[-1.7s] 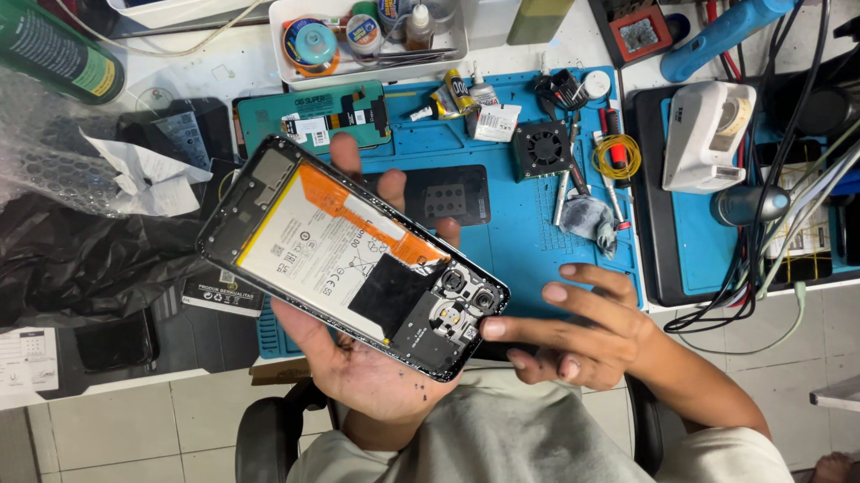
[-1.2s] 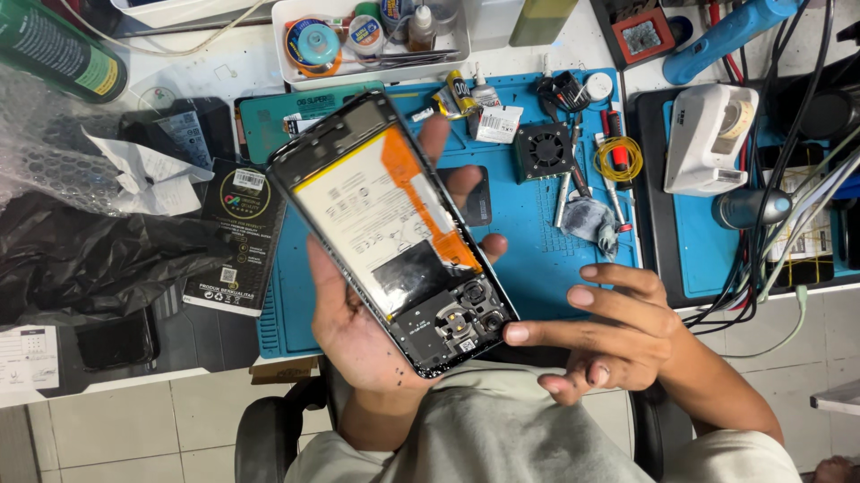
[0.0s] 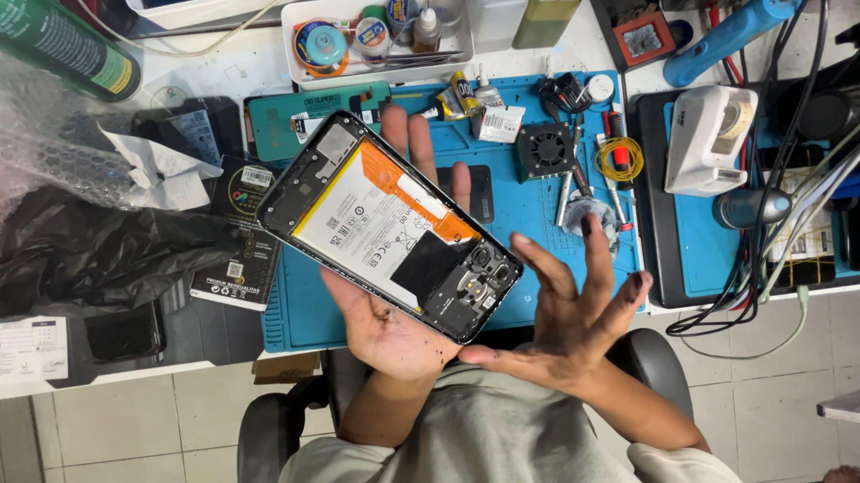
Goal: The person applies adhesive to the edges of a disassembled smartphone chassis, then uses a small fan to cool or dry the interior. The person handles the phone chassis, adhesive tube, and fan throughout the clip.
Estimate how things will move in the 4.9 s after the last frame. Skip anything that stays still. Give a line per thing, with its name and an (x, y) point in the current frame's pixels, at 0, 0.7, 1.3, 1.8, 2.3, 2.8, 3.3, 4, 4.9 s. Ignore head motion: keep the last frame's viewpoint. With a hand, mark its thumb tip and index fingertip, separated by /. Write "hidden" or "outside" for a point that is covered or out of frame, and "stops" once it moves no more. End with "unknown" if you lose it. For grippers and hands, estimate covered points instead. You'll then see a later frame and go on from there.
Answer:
opened smartphone chassis: (390, 228) (446, 276) (488, 311) (483, 275) (481, 273) (474, 277) (459, 265) (469, 291) (459, 288)
left hand: (312, 265)/(357, 148) (293, 290)/(392, 187) (396, 282)/(394, 293) (407, 266)/(471, 254) (405, 278)/(468, 263) (390, 296)/(445, 281) (380, 294)/(440, 269) (382, 300)/(438, 284) (373, 305)/(438, 283)
right hand: (465, 362)/(645, 288) (502, 345)/(725, 284) (594, 336)/(728, 199) (575, 309)/(683, 226) (555, 349)/(664, 267) (573, 338)/(691, 257) (537, 449)/(575, 354) (596, 376)/(652, 266) (576, 436)/(647, 324)

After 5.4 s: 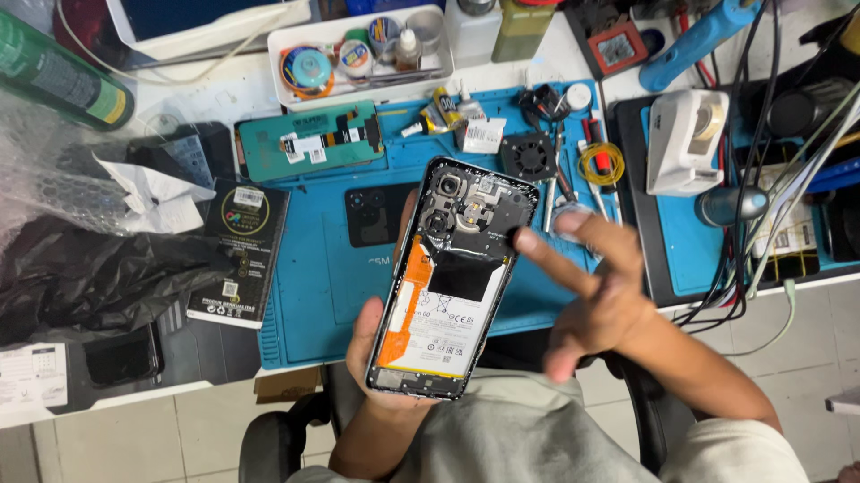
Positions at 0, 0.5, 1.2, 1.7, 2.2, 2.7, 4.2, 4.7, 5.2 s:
opened smartphone chassis: (453, 278) (438, 268) (432, 264) (385, 253) (376, 283) (361, 326) (461, 258) (462, 259) (445, 251)
left hand: (371, 301)/(432, 276) (364, 305)/(421, 270) (363, 295)/(423, 230) (346, 302)/(380, 161) (319, 359)/(342, 188) (345, 415)/(289, 255) (388, 288)/(434, 172) (398, 293)/(428, 179) (385, 280)/(406, 164)
right hand: (550, 382)/(608, 276) (545, 479)/(548, 377) (529, 436)/(531, 337) (483, 407)/(545, 331) (480, 399)/(536, 317) (504, 440)/(555, 328) (464, 448)/(519, 296) (466, 448)/(533, 272) (463, 462)/(519, 304)

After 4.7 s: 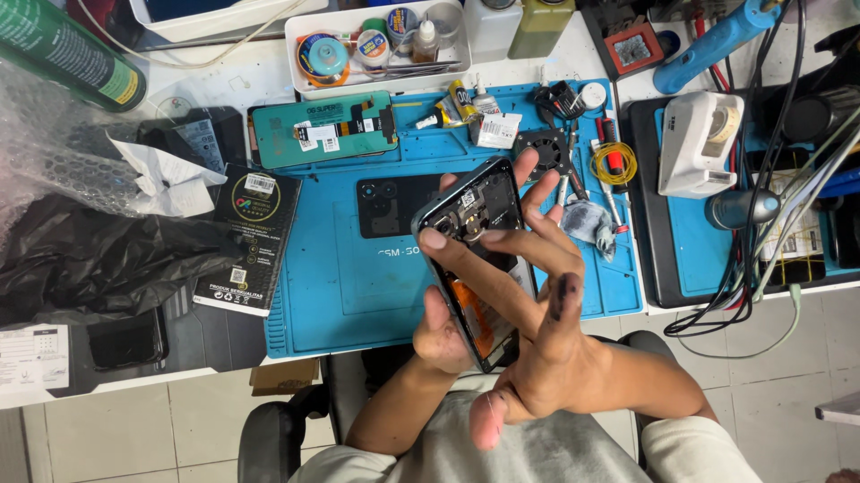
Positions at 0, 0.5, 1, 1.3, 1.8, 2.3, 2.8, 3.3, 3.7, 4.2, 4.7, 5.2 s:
opened smartphone chassis: (481, 258) (464, 248) (452, 240) (443, 237) (426, 229) (434, 225) (439, 225) (434, 225) (419, 227) (403, 239) (412, 304) (454, 322)
left hand: (415, 290)/(449, 174) (402, 276)/(426, 157) (382, 269)/(405, 146) (374, 272)/(401, 147) (357, 256)/(389, 132) (361, 228)/(424, 126) (374, 223)/(441, 121) (365, 230)/(425, 129) (358, 244)/(391, 140) (341, 272)/(364, 143) (372, 371)/(313, 217) (411, 381)/(396, 265)
right hand: (478, 449)/(562, 276) (473, 462)/(542, 307) (488, 474)/(549, 322) (493, 480)/(545, 326) outside/(550, 349) (494, 479)/(547, 377) (518, 463)/(581, 360) (581, 420)/(615, 282) (657, 313)/(579, 227) (547, 382)/(636, 280) (477, 365)/(623, 240) (514, 330)/(558, 243)

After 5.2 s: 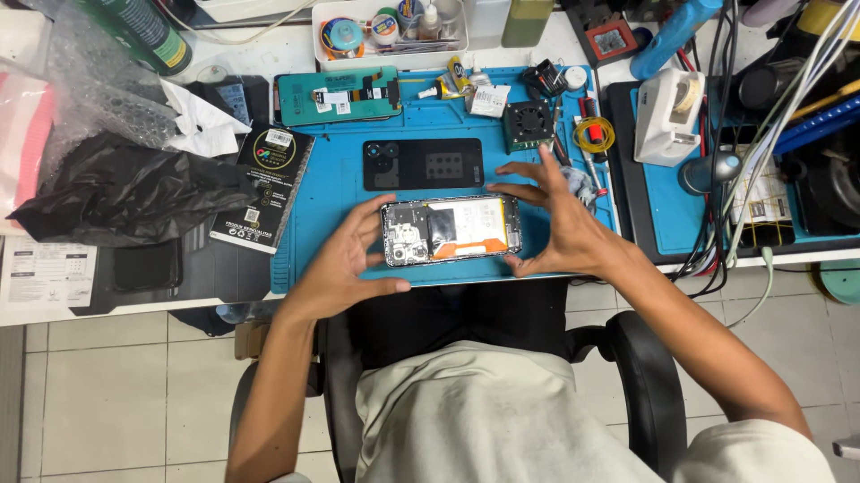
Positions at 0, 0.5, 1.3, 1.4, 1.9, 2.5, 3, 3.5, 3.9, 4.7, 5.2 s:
opened smartphone chassis: (450, 229) (448, 219) (450, 208) stops
small black square fan: (528, 125) (528, 125) (532, 110) (532, 112) (478, 199) (463, 219) (465, 189) (459, 172) (455, 177) (457, 182) (441, 197)
left hand: (410, 290)/(399, 191) (403, 268)/(389, 196) (409, 270)/(389, 174) (408, 258)/(382, 156) outside outside outside outside outside outside (303, 34)/(300, 27)
right hand: (507, 263)/(539, 150) (499, 258)/(511, 141) (543, 142)/(529, 18) (539, 145)/(528, 16) (489, 229)/(463, 93) (476, 249)/(447, 118) (469, 219)/(466, 82) (456, 201)/(461, 58) (456, 206)/(458, 59) (460, 211)/(465, 66) (446, 227)/(441, 75)

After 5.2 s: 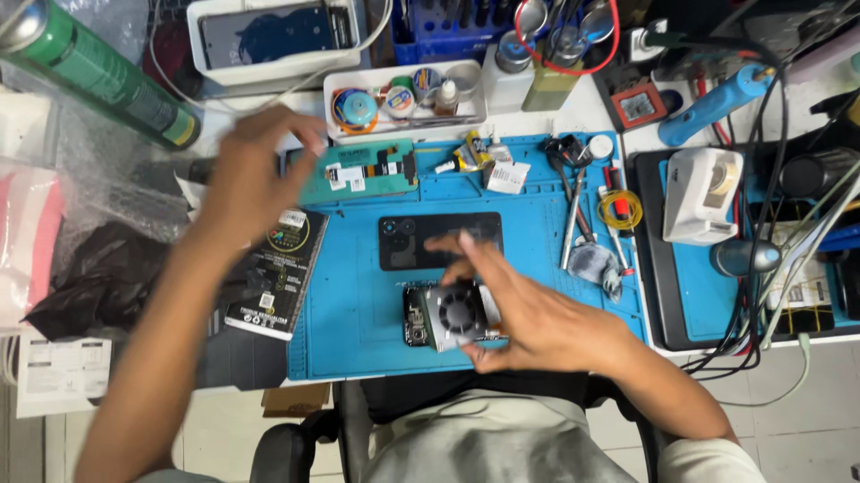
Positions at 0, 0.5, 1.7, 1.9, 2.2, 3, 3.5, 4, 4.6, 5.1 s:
small black square fan: (457, 315) (441, 314) (428, 333) (433, 329) (511, 291) (429, 308) (425, 325) stops
left hand: (315, 148)/(312, 142) (380, 301)/(366, 314) (428, 368)/(390, 264) (429, 368)/(389, 263) (428, 367)/(387, 261) (433, 371)/(379, 262) (430, 370)/(379, 265) (433, 368)/(380, 260) (430, 364)/(381, 258) (433, 363)/(382, 266)
right hand: (463, 353)/(462, 233) (463, 358)/(437, 222) (437, 374)/(411, 259) (446, 368)/(423, 256) (512, 332)/(515, 216) (438, 344)/(413, 249) (437, 359)/(398, 266) (433, 375)/(408, 250) (437, 374)/(394, 263) (437, 363)/(388, 263)

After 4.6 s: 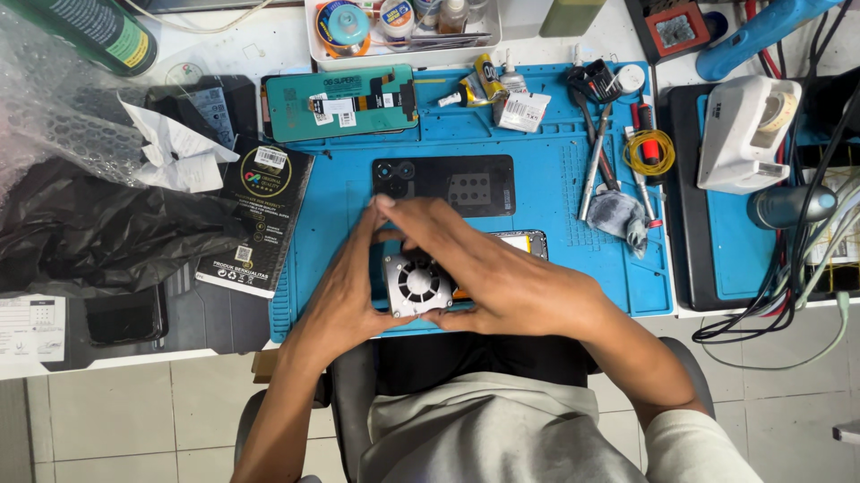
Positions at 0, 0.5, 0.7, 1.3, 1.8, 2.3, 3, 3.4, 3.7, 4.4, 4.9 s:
small black square fan: (418, 283) (416, 277) (449, 242) (540, 258) (433, 253) (440, 297) (444, 233) (466, 312) (545, 246) (456, 300) (497, 220)
right hand: (430, 329)/(383, 202) (431, 317)/(377, 202) (455, 287)/(428, 159) (545, 297)/(547, 181) (441, 292)/(426, 174) (455, 340)/(420, 225) (445, 278)/(441, 139) (483, 348)/(437, 233) (550, 287)/(551, 149) (471, 344)/(427, 223) (492, 262)/(501, 128)

